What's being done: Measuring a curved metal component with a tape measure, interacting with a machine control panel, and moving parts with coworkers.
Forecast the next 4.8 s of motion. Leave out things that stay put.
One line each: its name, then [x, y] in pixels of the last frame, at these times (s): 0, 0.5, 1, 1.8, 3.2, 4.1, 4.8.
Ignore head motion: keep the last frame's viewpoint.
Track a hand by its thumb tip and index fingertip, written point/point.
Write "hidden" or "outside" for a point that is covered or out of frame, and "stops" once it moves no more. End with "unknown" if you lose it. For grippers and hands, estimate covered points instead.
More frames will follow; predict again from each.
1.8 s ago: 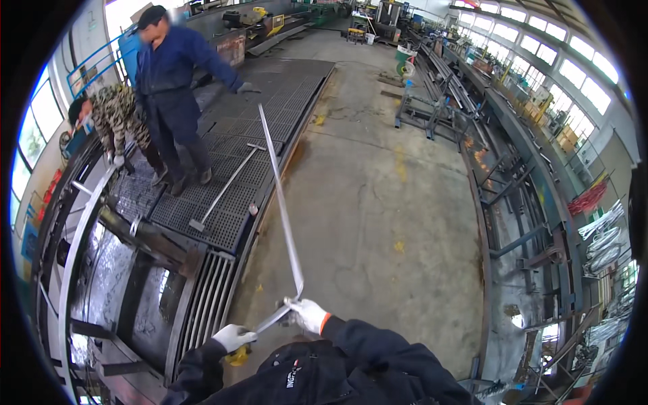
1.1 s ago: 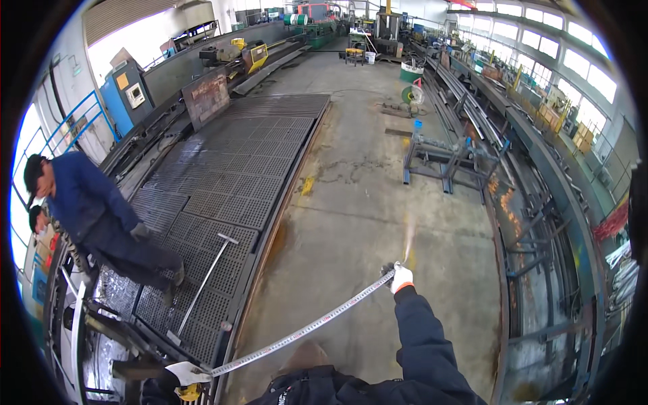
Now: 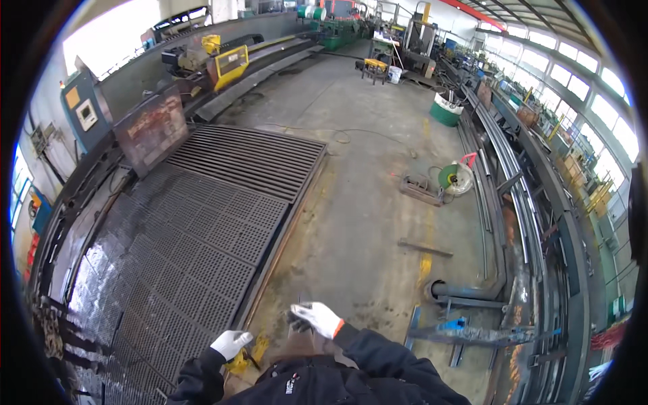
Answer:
yellow tape measure: [238, 362] [301, 162] [331, 94] [349, 56] [358, 38] [373, 40] hidden
left hand: [251, 336]/[248, 339] [321, 153]/[308, 161] [320, 147]/[311, 151] [346, 54]/[345, 57] [324, 53]/[322, 53] [323, 42]/[320, 43] [333, 34]/[331, 35]
right hand: [295, 307]/[290, 314] [382, 171]/[378, 171] [381, 97]/[378, 99] [352, 54]/[350, 56] [359, 38]/[358, 39] [372, 40]/[374, 40] [367, 38]/[369, 39]

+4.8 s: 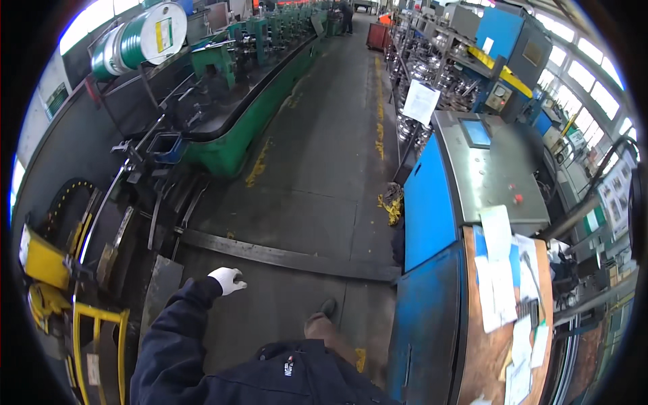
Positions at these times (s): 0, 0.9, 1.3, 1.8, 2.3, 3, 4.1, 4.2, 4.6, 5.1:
left hand: [247, 288]/[241, 278] [322, 92]/[319, 93] [305, 79]/[301, 81] [325, 60]/[322, 61] [333, 50]/[330, 51] [344, 31]/[343, 32] [341, 26]/[340, 26] [341, 27]/[339, 28] [342, 30]/[341, 32] [340, 25]/[339, 26]
right hand: [487, 398]/outside [361, 163]/[362, 172] [380, 122]/[381, 127] [376, 85]/[376, 86] [369, 55]/[370, 57] [368, 49]/[368, 50] [356, 32]/[357, 33] stops

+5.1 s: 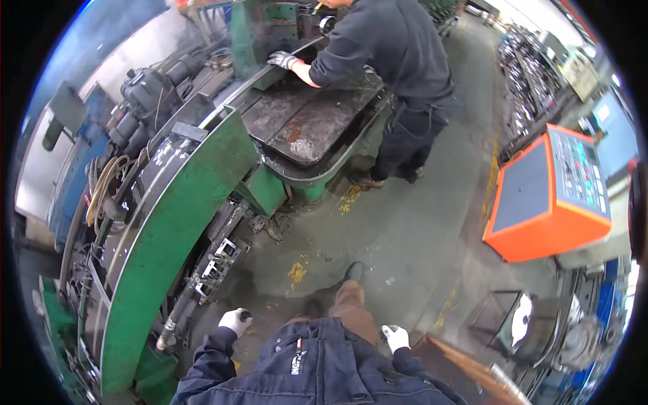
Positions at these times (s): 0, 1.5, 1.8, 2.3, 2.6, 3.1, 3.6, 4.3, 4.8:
left hand: [252, 321]/[248, 316] [256, 253]/[258, 253] [253, 249]/[254, 252] [253, 237]/[252, 240] [249, 233]/[248, 236] [253, 218]/[251, 219] [267, 204]/[267, 199] [291, 207]/[297, 206] [298, 328]/[304, 326]
right hand: [385, 328]/[386, 328] [386, 243]/[387, 250] [381, 242]/[381, 250] [376, 240]/[374, 250] [370, 238]/[368, 248] [360, 252]/[356, 260] [330, 291]/[332, 297] [246, 310]/[240, 309] [214, 342]/[214, 339]

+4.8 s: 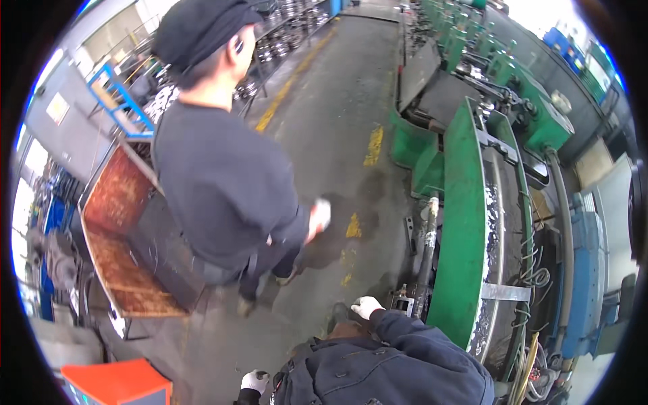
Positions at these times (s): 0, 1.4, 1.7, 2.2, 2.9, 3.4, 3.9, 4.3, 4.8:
left hand: [267, 376]/[265, 374] [283, 88]/[277, 93] [296, 62]/[292, 66] [312, 33]/[308, 35] [327, 24]/[325, 26] [338, 14]/[337, 16] [345, 15]/[344, 17] [345, 8]/[344, 10] [349, 6]/[348, 8]
right hand: [352, 308]/[355, 306] [352, 91]/[357, 98] [356, 73]/[361, 81] [360, 54]/[364, 59] [370, 30]/[372, 33] [374, 23]/[375, 26] [375, 14]/[376, 16] [377, 12]/[378, 14] [376, 7]/[377, 8]

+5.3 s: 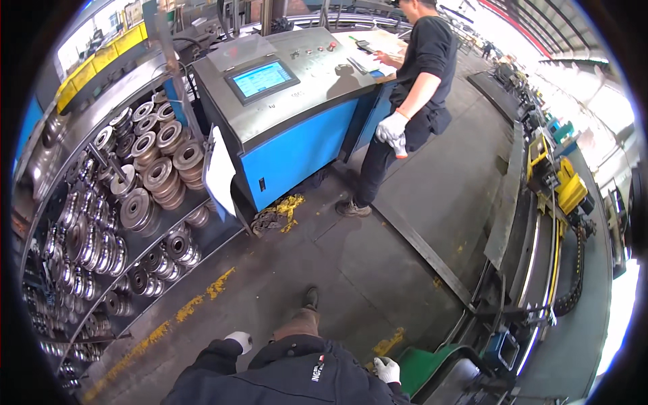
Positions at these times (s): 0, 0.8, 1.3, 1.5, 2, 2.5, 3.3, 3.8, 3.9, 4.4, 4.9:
left hand: [250, 345]/[249, 343] [291, 326]/[289, 326] [329, 333]/[325, 332] [328, 331]/[324, 331] [335, 296]/[327, 289] [411, 177]/[410, 165] [319, 293]/[312, 296] [311, 287]/[306, 291] [311, 288]/[306, 292] [310, 280]/[307, 280] [306, 277]/[305, 278]
right hand: [377, 361]/[377, 362] [413, 296]/[413, 300] [429, 276]/[430, 279] [427, 280]/[427, 282] [430, 269]/[429, 270] [431, 274]/[433, 277] [422, 269]/[423, 273] [422, 273]/[423, 277] [423, 274]/[424, 278] [422, 273]/[425, 276] [422, 268]/[425, 271]

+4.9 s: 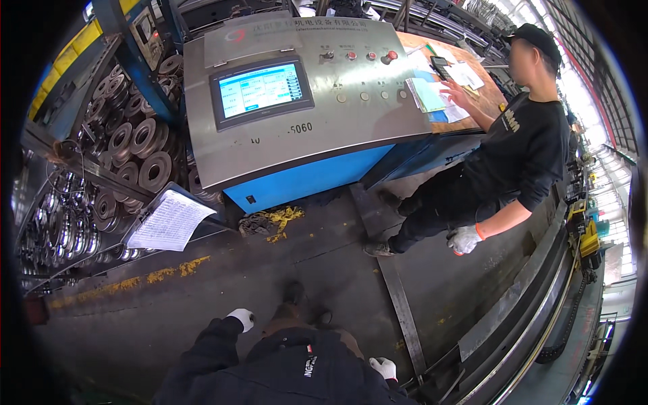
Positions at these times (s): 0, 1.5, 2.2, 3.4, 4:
left hand: [251, 322]/[252, 320] [245, 301]/[245, 302] [250, 287]/[251, 288] [277, 104]/[262, 96] [276, 101]/[262, 93]
right hand: [372, 361]/[376, 362] [371, 328]/[377, 331] [370, 325]/[377, 329] [368, 330]/[375, 333] [368, 331]/[374, 335]

